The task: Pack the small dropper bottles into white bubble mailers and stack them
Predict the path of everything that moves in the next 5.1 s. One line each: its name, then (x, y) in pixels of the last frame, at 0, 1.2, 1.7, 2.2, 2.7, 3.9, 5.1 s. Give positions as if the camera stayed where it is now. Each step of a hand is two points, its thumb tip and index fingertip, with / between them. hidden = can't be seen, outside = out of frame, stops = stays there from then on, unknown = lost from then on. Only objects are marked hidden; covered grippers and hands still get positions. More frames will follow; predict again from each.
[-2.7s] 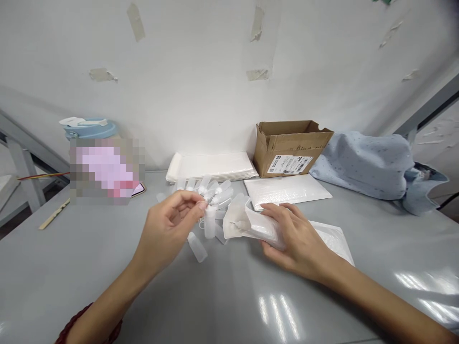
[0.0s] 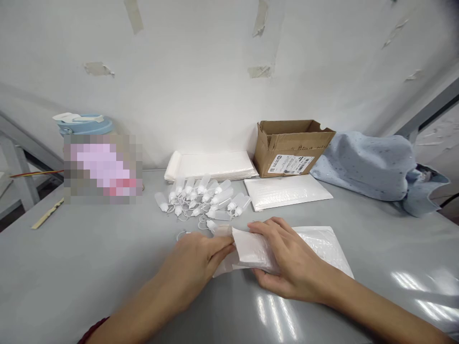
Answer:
white bubble mailer: (285, 251) (281, 256) (292, 256) (294, 256) (292, 254) (296, 186) (296, 186)
left hand: (232, 245)/(233, 262) (216, 238)/(213, 246) (229, 252)/(231, 250) (222, 269)/(234, 260) (237, 287)/(245, 254) (262, 184)/(256, 183) (230, 164)/(230, 164)
right hand: (260, 262)/(248, 230) (256, 254)/(240, 252) (246, 272)/(240, 257) (241, 290)/(235, 254) (252, 283)/(236, 268) (283, 204)/(276, 185) (283, 207)/(280, 184)

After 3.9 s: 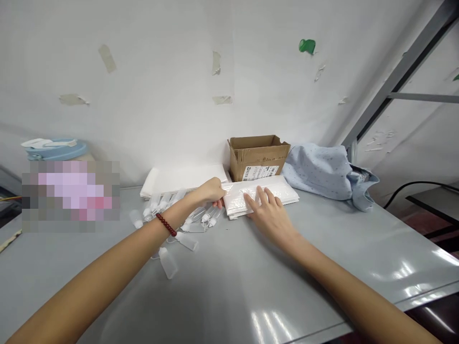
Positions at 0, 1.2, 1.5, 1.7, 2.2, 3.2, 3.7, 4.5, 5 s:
white bubble mailer: (261, 194) (260, 194) (251, 194) stops
white bubble mailer: (185, 177) (184, 177) (181, 168) (202, 198) (211, 202) (228, 243) (232, 245) (232, 258) (238, 248)
left hand: (233, 194)/(230, 194) (204, 177)/(205, 178) (201, 179)/(205, 183) (226, 213)/(230, 213) (161, 206)/(167, 201) (166, 242)/(163, 252) (159, 259)/(161, 257) (192, 265)/(191, 276) (171, 247)/(181, 241)
right hand: (253, 211)/(246, 194) (253, 214)/(248, 193) (246, 209)/(247, 184) (252, 206)/(239, 192) (258, 205)/(242, 193) (234, 256)/(221, 229) (234, 258)/(221, 230) (232, 277)/(211, 246) (241, 263)/(220, 237)

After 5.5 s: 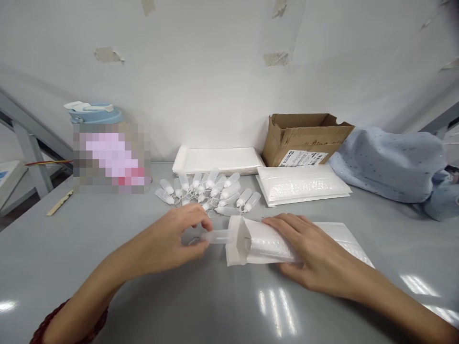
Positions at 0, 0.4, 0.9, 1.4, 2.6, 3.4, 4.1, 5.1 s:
white bubble mailer: (296, 244) (291, 253) (292, 256) (294, 263) (291, 260) (302, 277) (295, 268) (306, 267)
left hand: (203, 239)/(205, 236) (229, 249)/(234, 252) (237, 252)/(242, 266) (219, 220)/(219, 213) (240, 257)/(245, 279) (240, 298)/(248, 311) (230, 250)/(226, 262) (252, 298)/(249, 243)
right hand: (287, 257)/(263, 227) (281, 268)/(254, 232) (280, 272)/(253, 238) (281, 279)/(253, 243) (280, 278)/(252, 240) (273, 305)/(241, 255) (260, 274)/(254, 274) (250, 314)/(244, 276)

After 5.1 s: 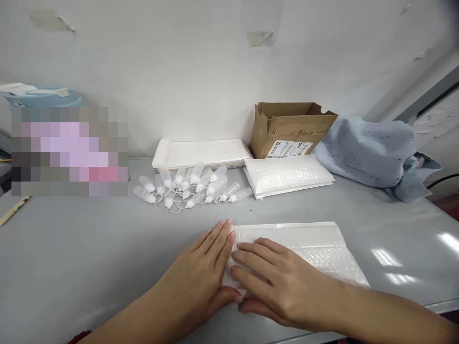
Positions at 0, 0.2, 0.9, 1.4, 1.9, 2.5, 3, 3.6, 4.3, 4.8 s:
white bubble mailer: (293, 258) (294, 257) (293, 244) (303, 218) (295, 168) stops
white bubble mailer: (202, 152) (202, 152) (202, 152) (202, 152) (202, 152) (202, 152) (201, 152) (206, 131) (233, 202) (208, 217)
left hand: (241, 291)/(238, 237) (241, 291)/(239, 239) (228, 257)/(238, 234) (232, 230)/(233, 240) (262, 165)/(260, 173) (229, 165)/(226, 162) (216, 156)/(218, 157) (214, 127)/(215, 131) (167, 184)/(164, 175) (155, 189)/(161, 200)
right hand: (239, 309)/(232, 272) (241, 295)/(233, 276) (253, 265)/(237, 255) (291, 235)/(269, 226) (286, 193)/(283, 176) (294, 188)/(283, 177) (294, 188)/(282, 178) (285, 183)/(286, 170) (288, 223)/(269, 218) (276, 239)/(258, 229)

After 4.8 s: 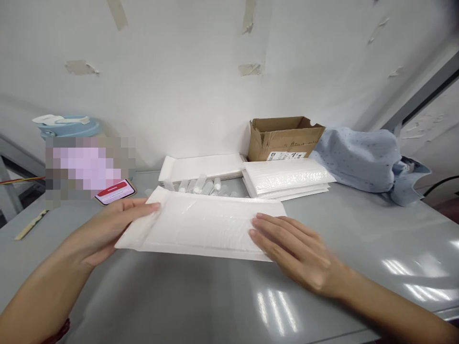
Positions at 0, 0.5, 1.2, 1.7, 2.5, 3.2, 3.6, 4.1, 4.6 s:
white bubble mailer: (208, 225) (264, 265) (279, 248) (282, 244) (284, 254) (284, 266) (287, 269) (288, 269) (290, 254)
small clear dropper bottle: (241, 204) (241, 204) (241, 204) (212, 217) (224, 246) hidden hidden hidden hidden
small clear dropper bottle: hidden (240, 204) (240, 204) (240, 204) (240, 204) (240, 204) (240, 204) (244, 212) (214, 223)
left hand: (160, 200)/(165, 210) (217, 260)/(227, 246) (207, 224)/(205, 218) (191, 215)/(194, 218) (205, 238)/(205, 247) (225, 284)/(236, 309) (216, 224)/(226, 215) (222, 230)/(234, 218) (191, 223)/(197, 226)
right hand: (271, 245)/(254, 236) (255, 298)/(231, 237) (263, 263)/(241, 233) (263, 261)/(243, 227) (261, 275)/(240, 236) (256, 292)/(233, 247) (256, 291)/(236, 253) (255, 288)/(238, 257) (262, 270)/(244, 235)

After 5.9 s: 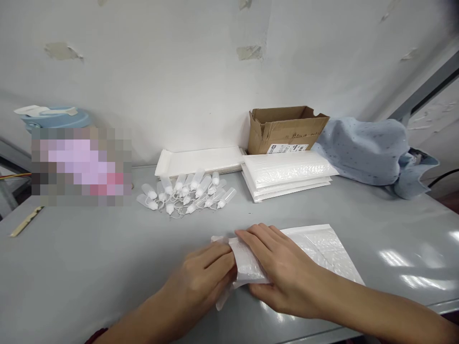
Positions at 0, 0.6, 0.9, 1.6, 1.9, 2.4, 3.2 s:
small clear dropper bottle: (227, 198) (227, 198) (227, 198) (227, 198) (235, 199) (239, 199) (222, 221)
left hand: (231, 265)/(236, 277) (229, 266)/(233, 286) (218, 257)/(234, 259) (213, 225)/(222, 210) (211, 226)/(228, 211) (224, 242)/(234, 218) (208, 220)/(208, 222)
right hand: (256, 276)/(236, 244) (255, 279)/(233, 242) (257, 276)/(237, 240) (258, 271)/(237, 239) (259, 272)/(238, 238) (257, 272)/(239, 243) (260, 265)/(242, 236)

